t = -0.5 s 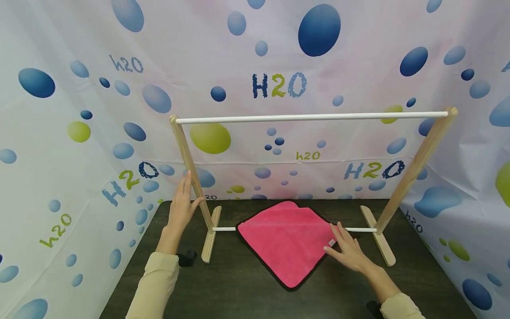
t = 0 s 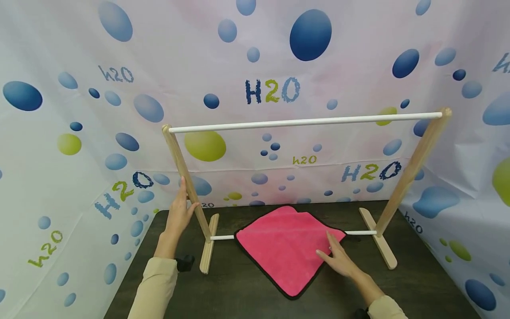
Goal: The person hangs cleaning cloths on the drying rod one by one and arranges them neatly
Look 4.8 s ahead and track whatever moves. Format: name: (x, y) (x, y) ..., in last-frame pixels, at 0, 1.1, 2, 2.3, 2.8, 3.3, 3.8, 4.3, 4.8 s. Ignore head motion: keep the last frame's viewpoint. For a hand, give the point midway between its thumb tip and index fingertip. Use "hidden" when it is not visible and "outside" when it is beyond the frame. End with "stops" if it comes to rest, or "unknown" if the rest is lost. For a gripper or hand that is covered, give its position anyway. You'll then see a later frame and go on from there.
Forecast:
pink and black cleaning cloth: (290, 247) (289, 249) (286, 248) (285, 248) (287, 245) (290, 237) (304, 224) (305, 207) (322, 176)
right hand: (322, 242) (324, 253) unknown

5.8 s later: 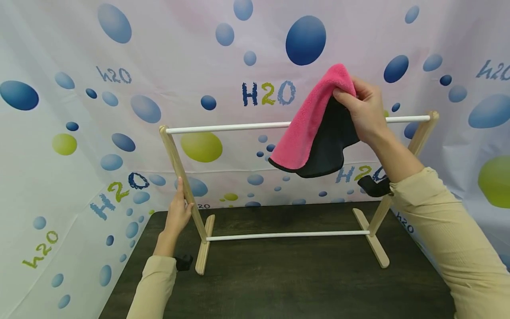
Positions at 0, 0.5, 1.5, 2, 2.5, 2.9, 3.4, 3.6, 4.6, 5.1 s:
pink and black cleaning cloth: (319, 129) (331, 125) (336, 132) (336, 132) (335, 132) (335, 133) (336, 132) (336, 133) (336, 135) (323, 101)
left hand: (184, 191) (184, 190) (185, 191) (199, 187) (257, 186) (280, 181) (279, 156) (280, 149) (288, 135) (274, 83)
right hand: (334, 84) (341, 77) (346, 94) (347, 95) (346, 96) (347, 96) (348, 95) (348, 95) (364, 96) (377, 72)

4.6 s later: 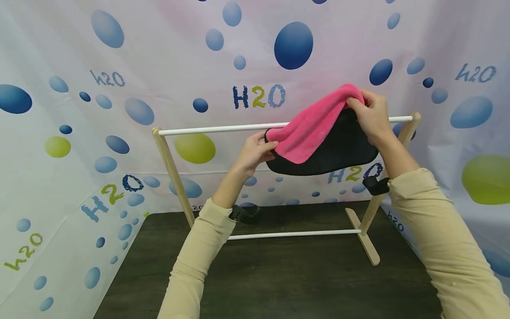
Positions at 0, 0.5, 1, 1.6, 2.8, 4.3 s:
pink and black cleaning cloth: (323, 136) (309, 102) (303, 91) (303, 133) (296, 149) (296, 146)
left hand: (278, 136) (262, 86) (258, 79) (254, 113) (237, 133) (236, 137)
right hand: (349, 98) (359, 75) (354, 69) (348, 112) (351, 130) (346, 146)

